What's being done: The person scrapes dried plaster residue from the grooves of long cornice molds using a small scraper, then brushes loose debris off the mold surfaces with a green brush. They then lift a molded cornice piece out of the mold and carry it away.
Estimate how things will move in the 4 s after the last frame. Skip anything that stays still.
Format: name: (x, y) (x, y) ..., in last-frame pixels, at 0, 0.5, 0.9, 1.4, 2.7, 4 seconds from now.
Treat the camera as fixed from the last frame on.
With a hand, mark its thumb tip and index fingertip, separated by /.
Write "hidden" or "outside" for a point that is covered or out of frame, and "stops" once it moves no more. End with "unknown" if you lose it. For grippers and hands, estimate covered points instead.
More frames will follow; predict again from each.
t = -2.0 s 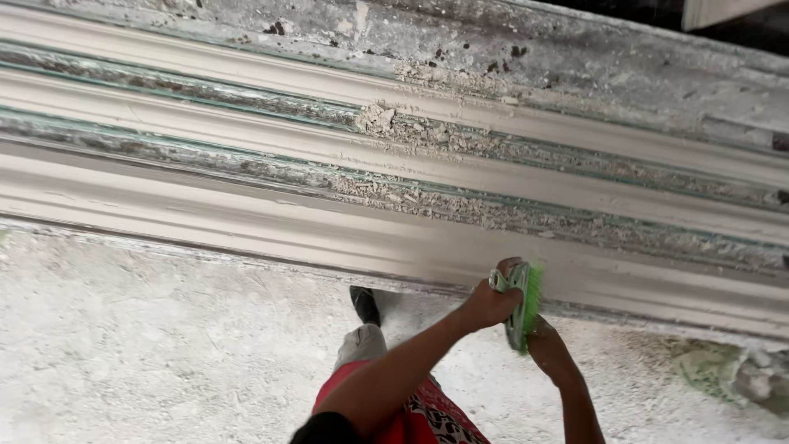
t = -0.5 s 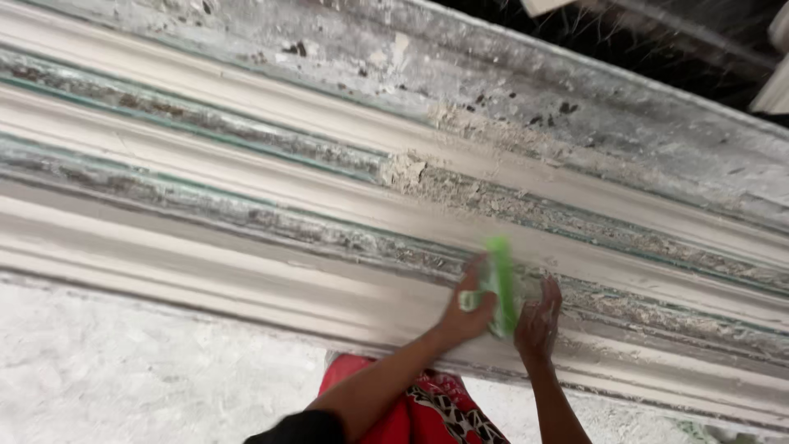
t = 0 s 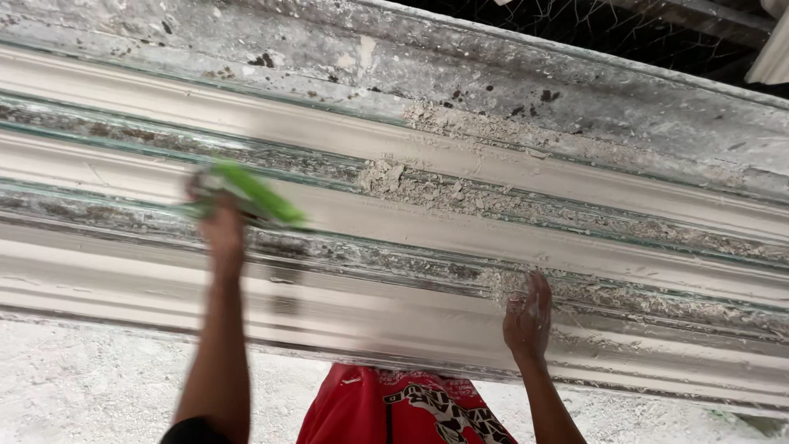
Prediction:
green hand brush: (243, 196) (377, 172) (440, 208) (227, 140) (396, 124) (618, 159)
left hand: (236, 188)/(214, 164) (344, 170)/(344, 150) (451, 212)/(430, 183) (218, 144)/(184, 120) (365, 143)/(356, 116) (613, 124)/(602, 113)
right hand: (514, 294)/(529, 274) (523, 297)/(534, 278) (522, 302)/(530, 282) (560, 266)/(558, 264) (575, 231)/(586, 217) (544, 235)/(556, 213)

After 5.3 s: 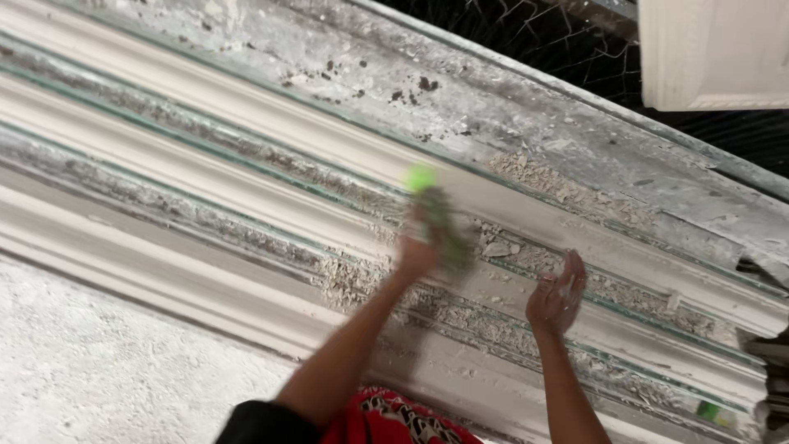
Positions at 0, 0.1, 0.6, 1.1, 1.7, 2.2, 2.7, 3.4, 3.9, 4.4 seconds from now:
green hand brush: (438, 222) (506, 253) (323, 199) (268, 145) (319, 154) (490, 260) (394, 268) (413, 293) (334, 295) (187, 255)
left hand: (430, 213)/(418, 182) (486, 243)/(480, 209) (316, 187)/(307, 162) (255, 151)/(249, 118) (288, 167)/(278, 127) (461, 264)/(471, 224) (396, 265)/(399, 242) (400, 293)/(384, 255) (326, 283)/(321, 249) (166, 263)/(146, 229)
right hand: (551, 270)/(569, 251) (571, 271)/(587, 251) (584, 322)/(599, 305) (566, 321)/(558, 319) (562, 283)/(570, 272) (531, 273)/(549, 254) (478, 326)/(491, 303) (468, 309)/(484, 286) (487, 334)/(502, 313) (516, 383)/(534, 363)

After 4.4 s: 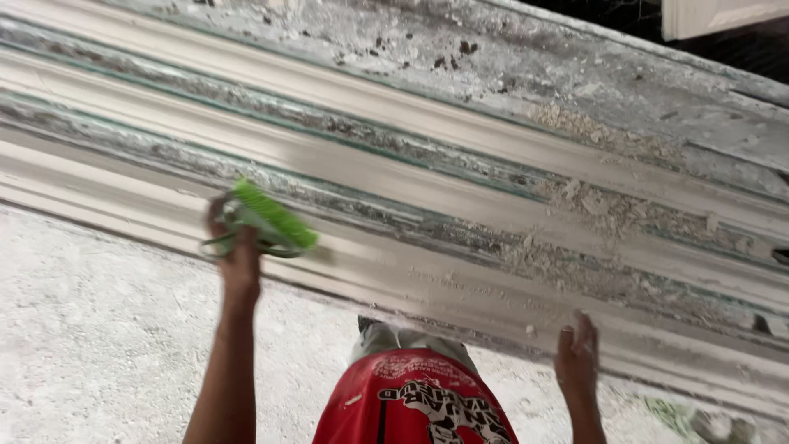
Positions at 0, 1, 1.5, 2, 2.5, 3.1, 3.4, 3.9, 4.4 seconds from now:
green hand brush: (264, 221) (402, 312) (279, 276) (583, 377) (638, 396) (580, 334) (511, 271) (577, 307) (590, 286)
left hand: (247, 227)/(227, 199) (401, 337)/(384, 302) (267, 287)/(243, 265) (545, 381)/(549, 345) (625, 413)/(623, 376) (564, 334)/(549, 300) (469, 278)/(481, 243) (554, 297)/(552, 265) (582, 299)/(571, 264)
right hand: (569, 324)/(581, 310) (532, 367)/(510, 358) (574, 397)/(552, 387) (625, 365)/(591, 361) (658, 391)/(605, 369) (643, 341)/(639, 324) (664, 313)/(655, 295) (623, 285)/(634, 266) (635, 305)/(648, 281)

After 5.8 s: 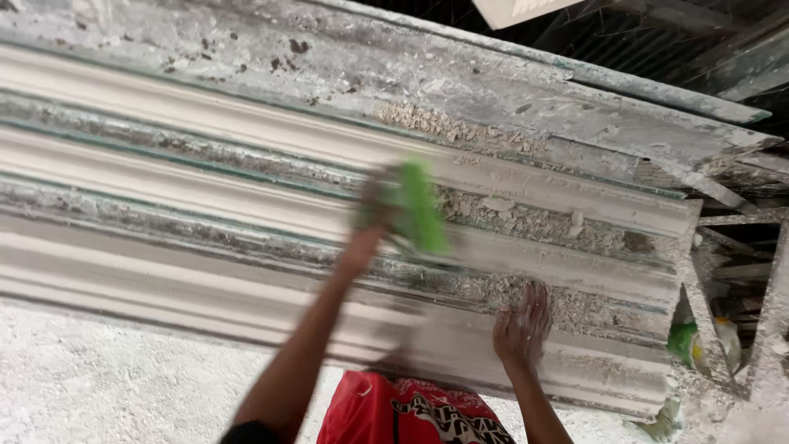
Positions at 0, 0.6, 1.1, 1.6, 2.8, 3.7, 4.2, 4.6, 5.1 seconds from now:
green hand brush: (412, 207) (407, 188) (535, 256) (541, 205) (568, 158) (637, 186) (657, 221) (493, 161) (645, 247)
left hand: (384, 219)/(369, 182) (385, 207)/(373, 168) (512, 255)/(508, 219) (524, 191)/(515, 164) (585, 148)/(551, 117) (623, 180)/(623, 140) (645, 181)/(657, 188) (473, 169)/(465, 136) (621, 246)/(619, 210)
right hand: (506, 305)/(529, 282) (572, 278)/(594, 262) (573, 244)/(591, 222) (566, 238)/(584, 222) (534, 229)/(564, 210) (695, 194)/(696, 188) (682, 203)/(656, 201) (672, 257)/(659, 262) (696, 237)/(672, 242)

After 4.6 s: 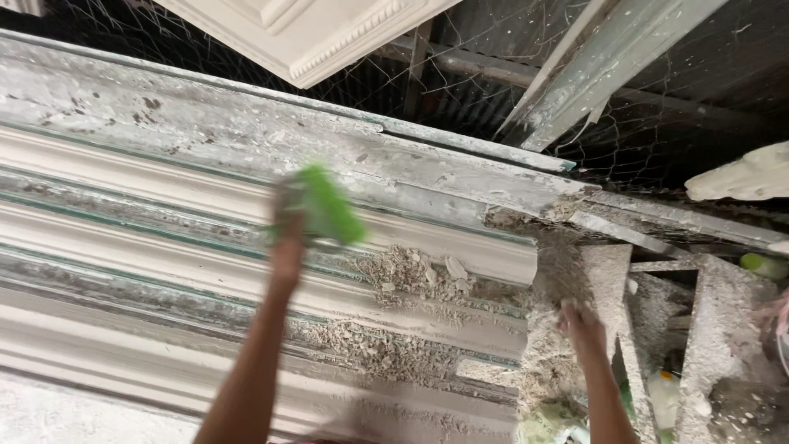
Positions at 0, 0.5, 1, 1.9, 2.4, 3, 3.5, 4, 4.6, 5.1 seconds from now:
green hand brush: (320, 207) (508, 294) (473, 298) (457, 325) (438, 341) (433, 363) (389, 370) (280, 388) outside (332, 437)
left hand: (294, 215)/(290, 184) (485, 292)/(485, 256) (466, 288)/(444, 252) (452, 312)/(453, 282) (436, 333)/(433, 312) (428, 344)/(430, 312) (375, 348)/(370, 328) (274, 380)/(255, 349) outside/(216, 434) outside/(286, 421)
right hand: (565, 304)/(561, 308) (583, 283)/(569, 288) (547, 291)/(535, 294) (574, 310)/(575, 306) (553, 350)/(555, 342) (541, 372)/(549, 358) (546, 395)/(534, 387) (555, 403)/(546, 394) (526, 419)/(524, 432) (569, 428)/(558, 410)

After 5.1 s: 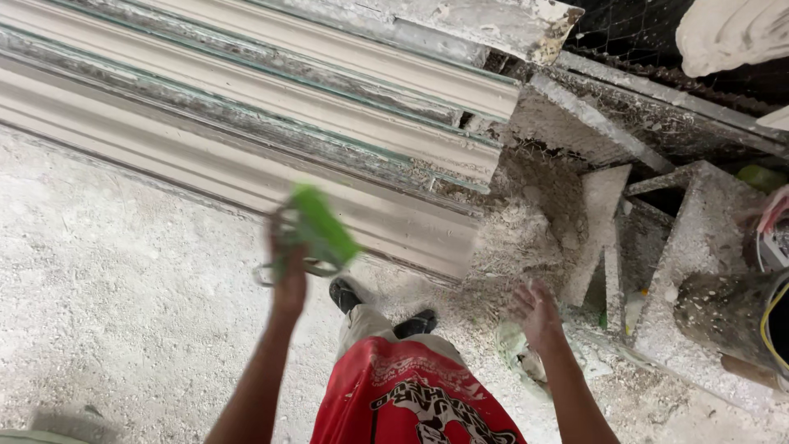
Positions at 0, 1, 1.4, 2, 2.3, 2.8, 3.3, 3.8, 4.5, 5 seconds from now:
green hand brush: (314, 231) (487, 224) (491, 222) (450, 161) (437, 141) (521, 171) (502, 100) (406, 119) (314, 269) (124, 287)
left hand: (288, 243)/(277, 213) (488, 208)/(488, 187) (487, 222)/(482, 193) (459, 151)/(448, 133) (416, 151)/(407, 113) (517, 156)/(524, 142) (531, 102)/(511, 74) (388, 108)/(401, 98) (281, 276)/(288, 253) (104, 303)/(113, 287)
right hand: (535, 284)/(530, 278) (540, 201)/(532, 209) (536, 201)/(525, 205) (541, 189)/(534, 197) (558, 185)/(557, 193) (559, 157)/(557, 167) (560, 136)/(553, 153) (538, 165)/(537, 170) (336, 225)/(304, 249) (213, 250)/(217, 243)

